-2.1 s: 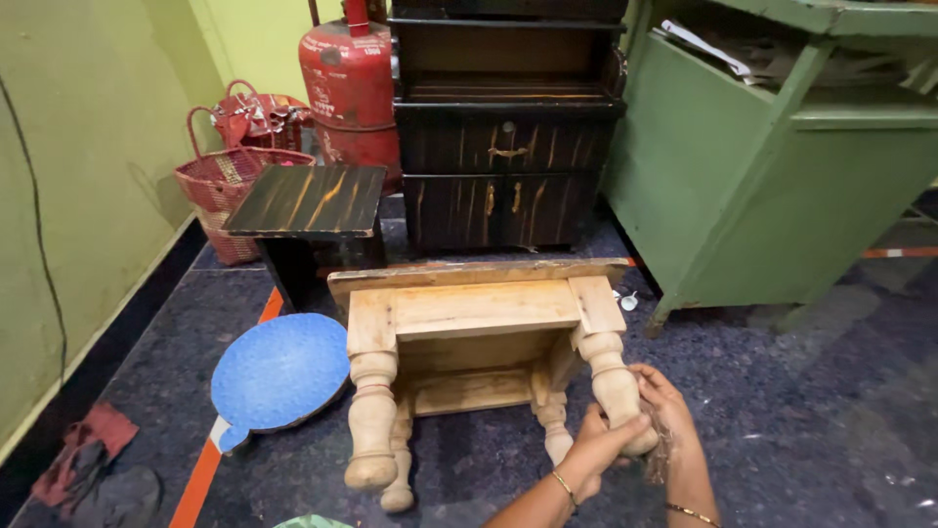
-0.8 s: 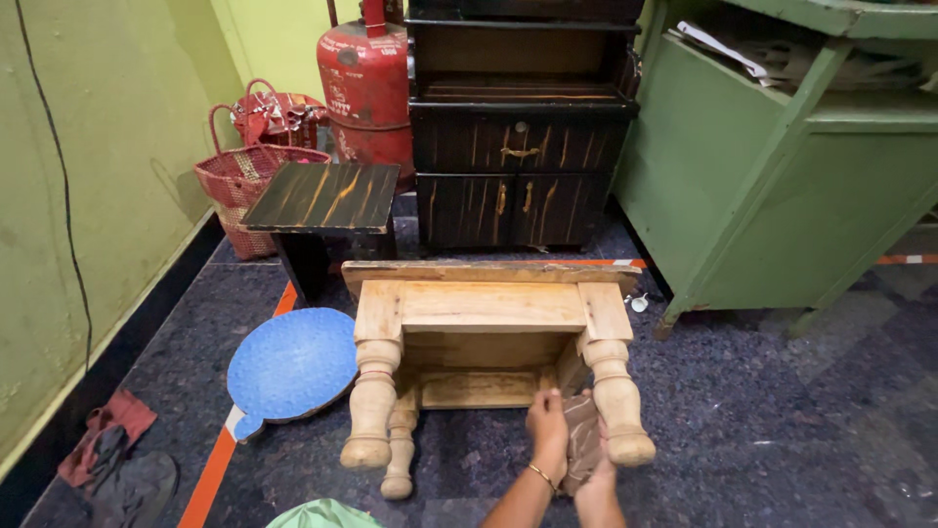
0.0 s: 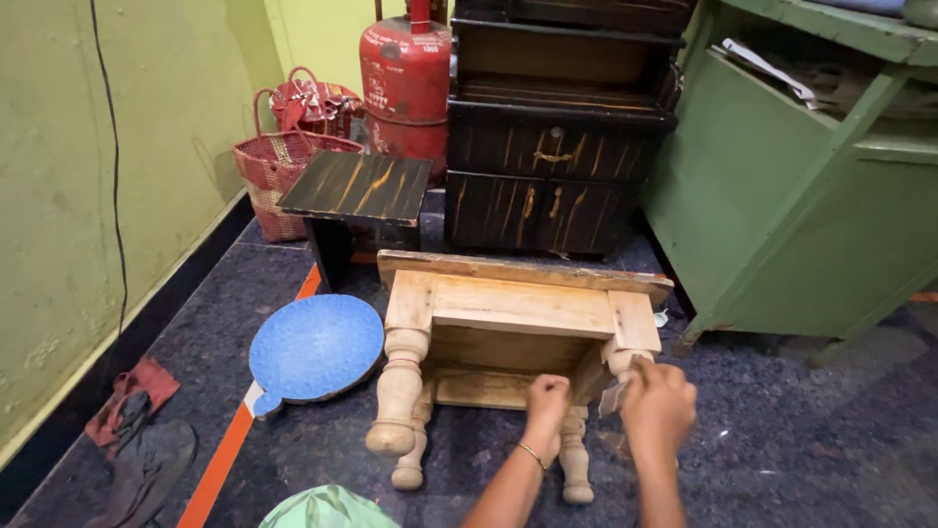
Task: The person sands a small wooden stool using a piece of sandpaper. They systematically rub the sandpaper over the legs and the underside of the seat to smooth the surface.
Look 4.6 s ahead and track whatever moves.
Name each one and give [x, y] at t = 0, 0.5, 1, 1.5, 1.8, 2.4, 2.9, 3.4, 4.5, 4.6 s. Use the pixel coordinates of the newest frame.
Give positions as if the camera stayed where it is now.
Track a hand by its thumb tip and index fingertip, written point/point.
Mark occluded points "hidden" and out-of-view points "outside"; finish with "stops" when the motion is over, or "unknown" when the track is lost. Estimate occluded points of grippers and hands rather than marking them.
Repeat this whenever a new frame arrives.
small light wooden stool with turned legs: [507, 348] [507, 348] [507, 348] [507, 348] [507, 348] [507, 348] [507, 348] [503, 351] [555, 338] [545, 335]
crumpled brown sandpaper: [617, 393] [653, 450] [599, 463] [632, 405] [626, 421] [654, 456] [652, 475] [646, 461] [658, 246] [634, 232]
left hand: [564, 382]/[568, 383] [585, 385]/[586, 390] [612, 389]/[608, 388] [575, 378]/[577, 375] [612, 387]/[617, 395] [639, 425]/[621, 397] [620, 378]/[603, 351] [421, 415]/[374, 369] [439, 368]/[437, 349] [436, 360]/[432, 345]
right hand: [635, 374]/[636, 362] [659, 422]/[645, 406] [626, 437]/[609, 423] [649, 399]/[654, 380] [634, 422]/[640, 405] [684, 438]/[669, 420] [697, 454]/[647, 427] [679, 426]/[633, 407] [666, 199]/[657, 209] [636, 190]/[629, 197]

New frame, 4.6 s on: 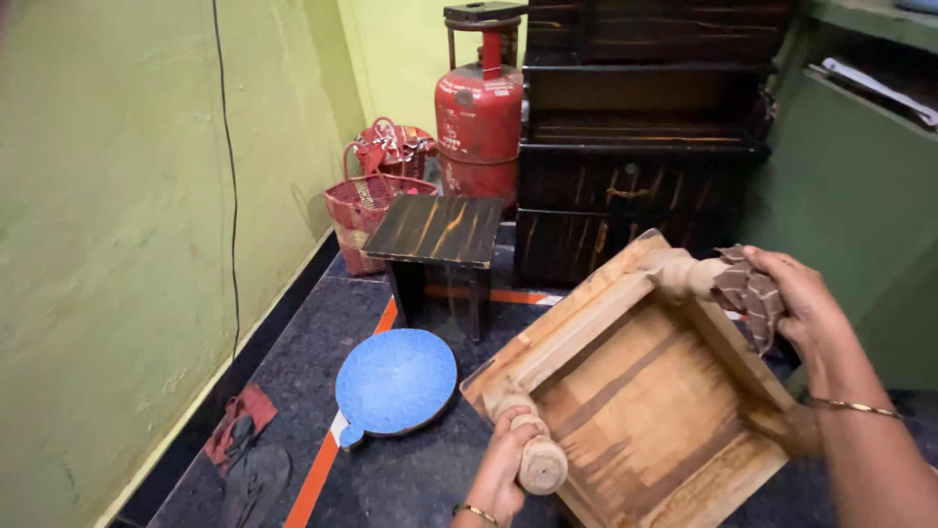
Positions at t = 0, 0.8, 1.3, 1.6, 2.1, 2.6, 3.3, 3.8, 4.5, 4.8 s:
small light wooden stool with turned legs: [645, 396] [596, 403] [586, 419] [586, 424] [588, 430] [591, 445] [597, 461] [598, 466] [615, 489] [615, 489]
crumpled brown sandpaper: [750, 293] [590, 289] [550, 307] [534, 313] [527, 322] [557, 428] outside [673, 472] [623, 449] [592, 435]
left hand: [535, 425]/[529, 407] [503, 410]/[505, 405] [504, 415]/[505, 417] [503, 413]/[504, 420] [503, 409]/[500, 422] [518, 434]/[495, 433] [535, 464]/[517, 457] [550, 457]/[531, 448] [513, 426]/[508, 424] [520, 438]/[503, 421]
right hand: [751, 249]/[741, 256] [584, 257]/[593, 261] [542, 282]/[553, 282] [527, 292]/[539, 291] [517, 303]/[532, 299] [556, 422]/[577, 417] [660, 527]/[678, 516] [692, 453]/[700, 433] [623, 440]/[632, 423] [581, 448]/[593, 422]

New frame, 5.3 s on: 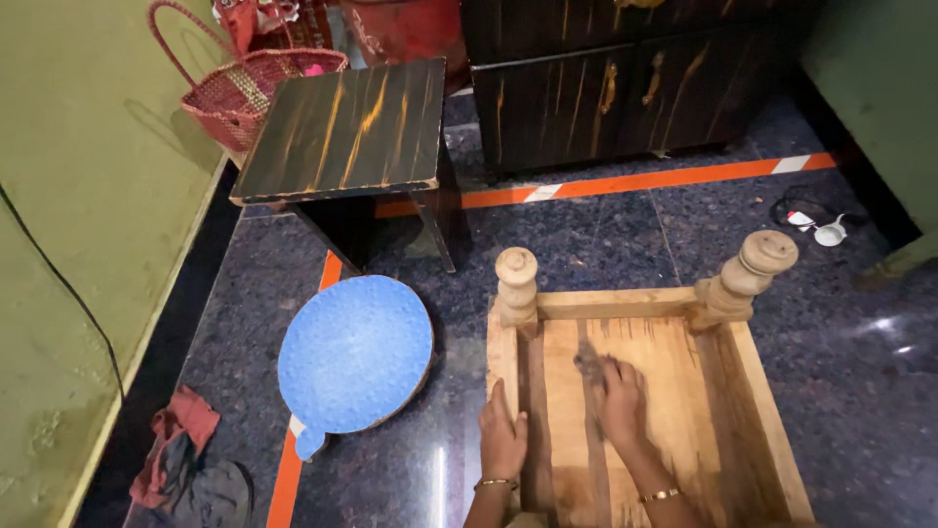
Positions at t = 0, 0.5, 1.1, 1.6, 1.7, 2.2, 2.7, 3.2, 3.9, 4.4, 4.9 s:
crumpled brown sandpaper: [591, 365] [569, 347] [561, 333] [570, 334] [563, 337] [631, 373] [577, 408] [665, 382] [559, 373] [552, 390] [544, 353]
right hand: [598, 384]/[600, 361] [570, 355]/[563, 323] [569, 345]/[558, 326] [579, 340]/[575, 319] [574, 348]/[567, 329] [636, 364]/[622, 350] [594, 415]/[578, 396] [668, 366]/[669, 354] [575, 383]/[559, 366] [559, 395]/[549, 381] [553, 366]/[541, 357]

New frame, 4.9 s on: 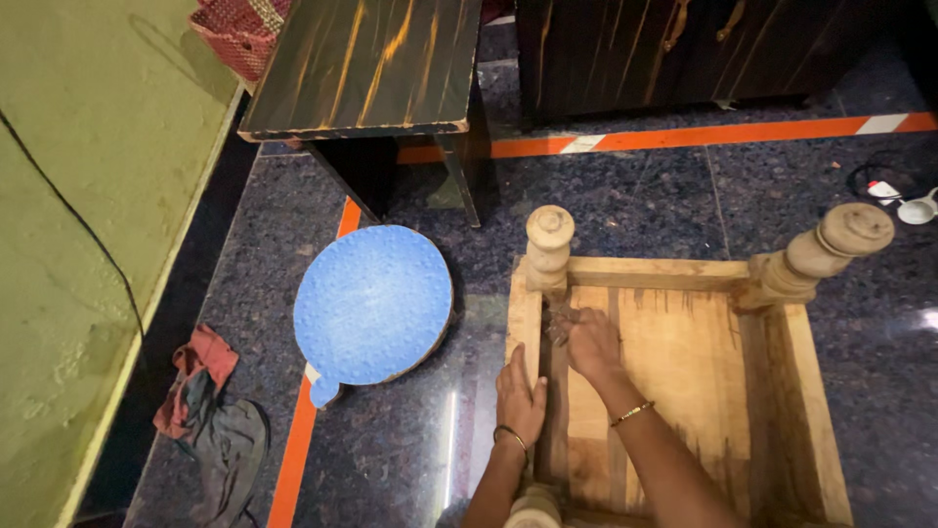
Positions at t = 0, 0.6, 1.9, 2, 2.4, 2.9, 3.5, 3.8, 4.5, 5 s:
crumpled brown sandpaper: [563, 323] [618, 427] [579, 449] [579, 448] [610, 370] [586, 360] [624, 305] [687, 317] [608, 322] [716, 317]
right hand: [571, 336]/[560, 326] [610, 407]/[572, 395] [570, 446]/[563, 433] [569, 448]/[559, 439] [619, 383]/[605, 372] [587, 357]/[562, 357] [627, 325]/[640, 300] [689, 325]/[716, 302] [647, 313]/[635, 288] [690, 311]/[719, 298]

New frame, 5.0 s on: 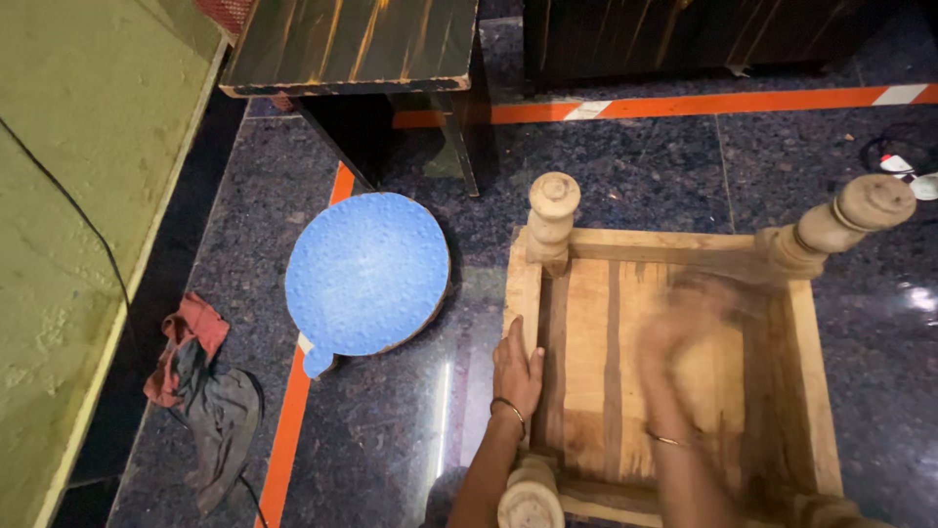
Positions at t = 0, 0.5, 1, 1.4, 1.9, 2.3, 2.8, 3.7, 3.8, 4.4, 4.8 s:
crumpled brown sandpaper: [718, 293] [776, 278] [573, 311] [717, 250] [597, 310] [403, 294] [603, 306] [639, 301] [719, 257] [807, 297] [701, 314]
right hand: [691, 287]/[721, 274] [811, 292]/[815, 280] [600, 317]/[583, 303] [786, 313]/[793, 309] [612, 310]/[612, 307] [481, 334]/[467, 326] [617, 307]/[612, 297] [670, 300]/[660, 297] [716, 289]/[735, 249] [835, 321]/[876, 304] [705, 328]/[687, 311]

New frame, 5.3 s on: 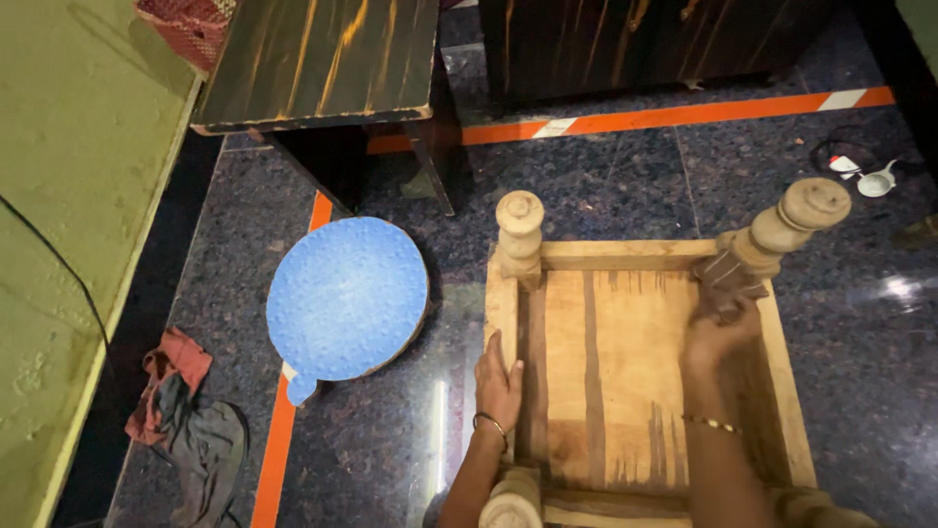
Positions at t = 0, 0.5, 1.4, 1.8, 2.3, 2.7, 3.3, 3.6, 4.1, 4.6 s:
crumpled brown sandpaper: [725, 285] [588, 366] [592, 416] [547, 396] [576, 465] [545, 439] [757, 444] [602, 445] [746, 318] [717, 329]
right hand: [706, 311]/[722, 288] [623, 350]/[597, 333] [612, 396]/[579, 385] [557, 395]/[536, 380] [576, 457]/[550, 461] [553, 432]/[540, 430] [689, 447]/[693, 438] [635, 455]/[644, 454] [741, 368]/[737, 349] [762, 350]/[751, 339]

